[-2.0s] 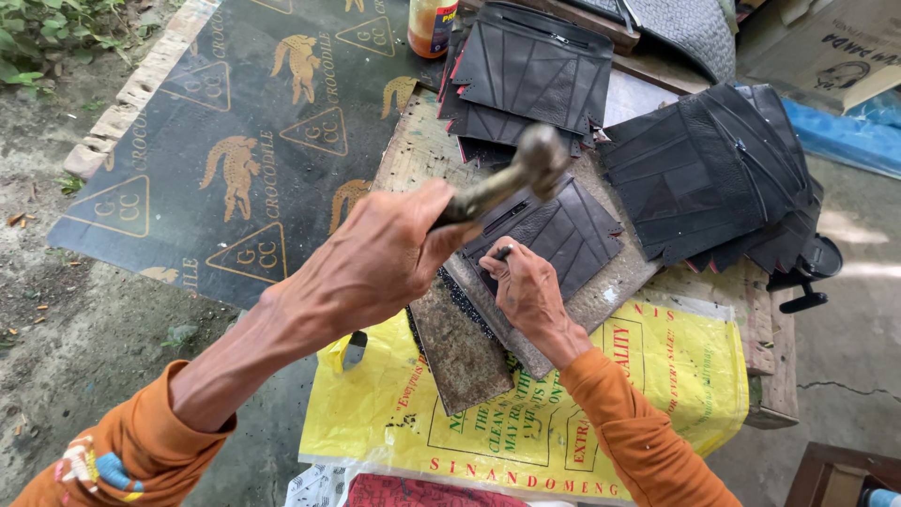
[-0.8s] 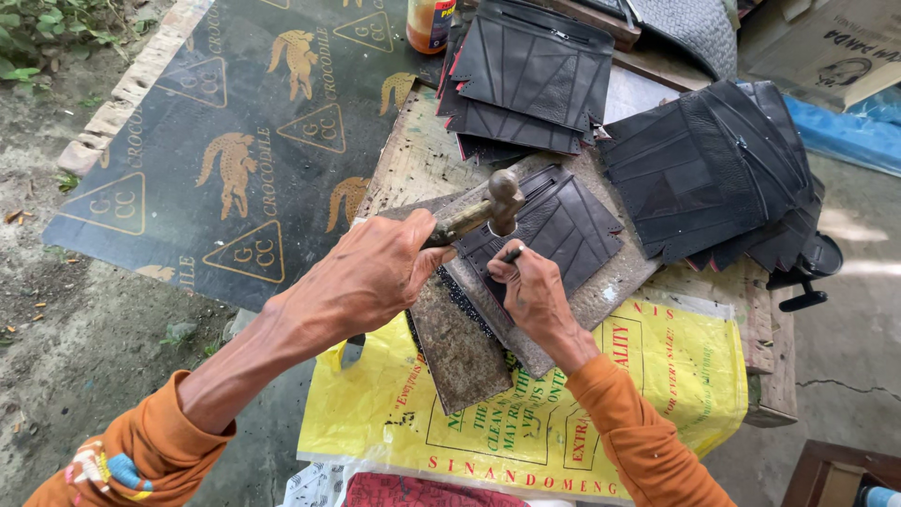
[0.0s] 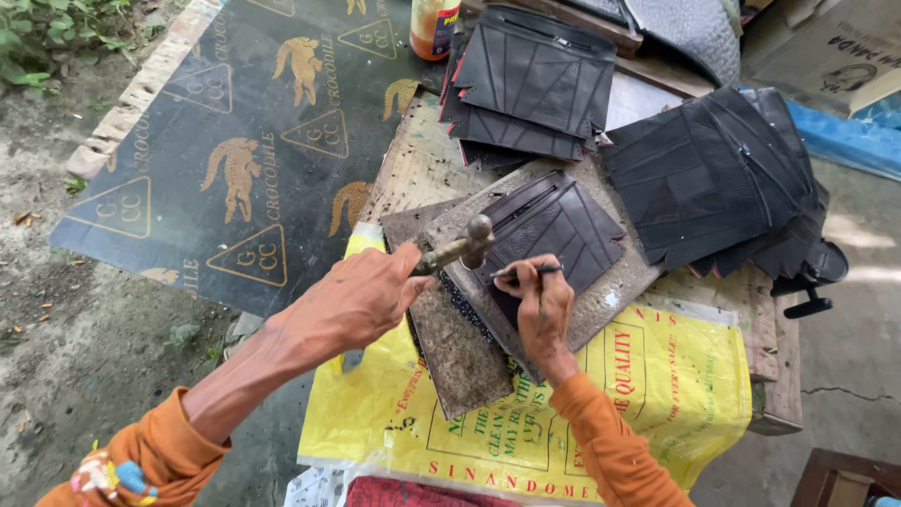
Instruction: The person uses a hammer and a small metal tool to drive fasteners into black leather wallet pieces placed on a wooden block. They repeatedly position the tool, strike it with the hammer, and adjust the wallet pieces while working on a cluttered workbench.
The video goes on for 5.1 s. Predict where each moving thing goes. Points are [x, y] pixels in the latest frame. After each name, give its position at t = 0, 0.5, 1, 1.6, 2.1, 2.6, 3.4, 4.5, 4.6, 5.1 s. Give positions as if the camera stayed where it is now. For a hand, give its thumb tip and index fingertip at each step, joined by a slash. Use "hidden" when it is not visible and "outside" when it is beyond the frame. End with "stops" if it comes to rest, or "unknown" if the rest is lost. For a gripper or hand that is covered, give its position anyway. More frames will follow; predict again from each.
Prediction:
ball-peen hammer with wooden handle: [439, 258] [443, 253] [423, 234] [323, 240] stops
small metal punch tool: [529, 270] [515, 266] [546, 272] [546, 264] [543, 259] [528, 261] [572, 288] [576, 279] stops
black leather wallet piece with zipper: [552, 232] [552, 232] [552, 232] [552, 232] [559, 208] [549, 219] stops
left hand: [430, 282]/[402, 272] [429, 272]/[406, 263] [412, 252]/[391, 247] [494, 214]/[488, 190] [504, 222]/[496, 207] [488, 245]/[489, 219] [491, 232]/[490, 217] [501, 256]/[499, 226] [497, 275]/[495, 230] [498, 290]/[496, 229]
right hand: [523, 259]/[517, 267] [508, 258]/[505, 269] [550, 261]/[539, 271] [550, 254]/[539, 265] [548, 249]/[536, 260] [531, 251]/[519, 261] [590, 277]/[570, 286] [537, 284]/[553, 273] [536, 282]/[551, 270] [530, 280]/[549, 269]

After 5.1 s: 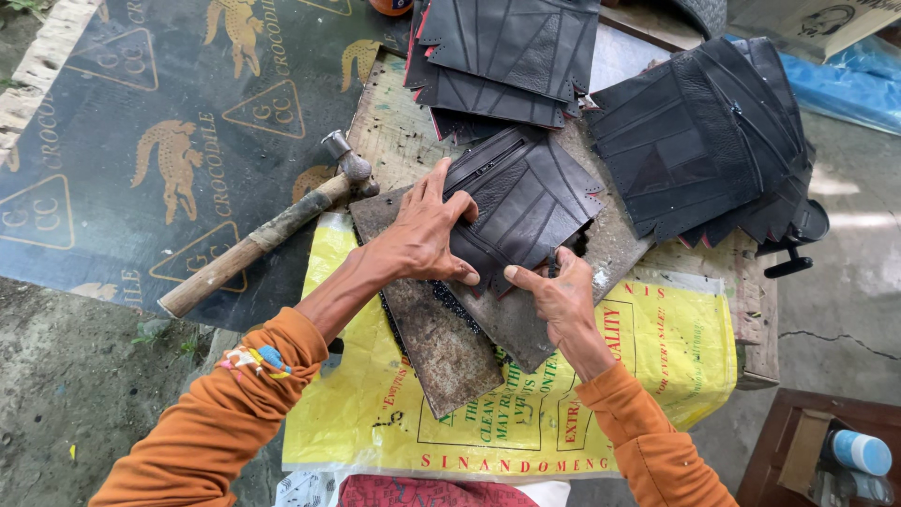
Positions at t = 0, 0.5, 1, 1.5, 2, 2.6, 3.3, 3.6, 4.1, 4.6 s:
ball-peen hammer with wooden handle: [276, 231] [276, 231] [276, 231] [276, 231] [276, 231] [276, 231] [332, 190] [322, 188] [450, 252] [462, 251]
small metal punch tool: [555, 265] [555, 264] [557, 269] [519, 273] [506, 276] [500, 271] [495, 272] stops
left hand: [472, 283]/[468, 214] [469, 282]/[468, 211] [469, 284]/[462, 206] [468, 283]/[461, 203] [464, 280]/[467, 208] [457, 272]/[466, 207] [344, 225]/[315, 189] [332, 212]/[307, 199] [450, 298]/[409, 286] [468, 294]/[430, 282]
right hand: [508, 270]/[527, 255] [508, 276]/[522, 263] [557, 254]/[541, 266] [514, 271]/[510, 267] [498, 271]/[498, 274] [490, 265]/[494, 270] [477, 269]/[488, 274] stops

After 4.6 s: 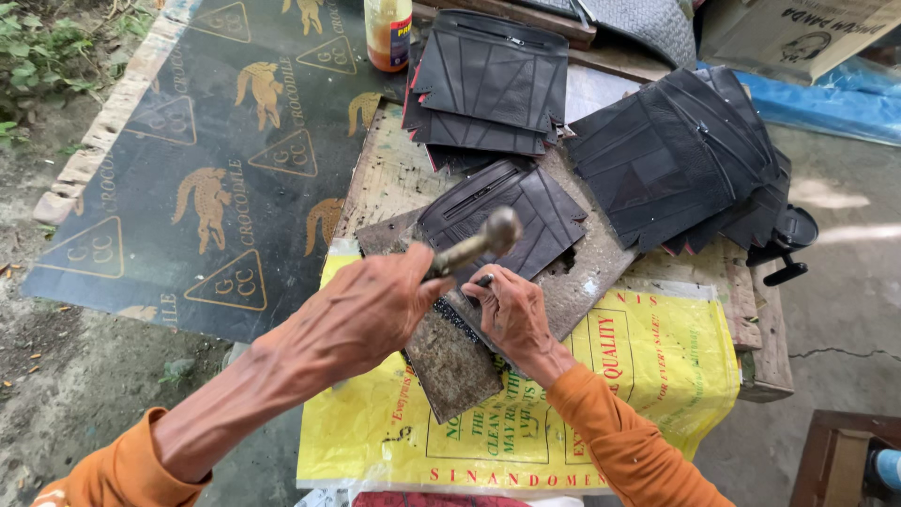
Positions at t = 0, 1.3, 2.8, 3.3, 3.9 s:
ball-peen hammer with wooden handle: [453, 258] [425, 259] [462, 212] [412, 258] [399, 224]
small metal punch tool: [483, 282] [487, 271] [475, 273] [487, 265] [478, 251]
left hand: [454, 282]/[421, 275] [418, 277]/[392, 269] [452, 251]/[422, 248] [406, 275]/[377, 275] [395, 252]/[371, 247]
right hand: [468, 281]/[478, 280] [475, 269]/[476, 276] [464, 275]/[472, 278] [470, 264]/[478, 270] [473, 249]/[469, 258]

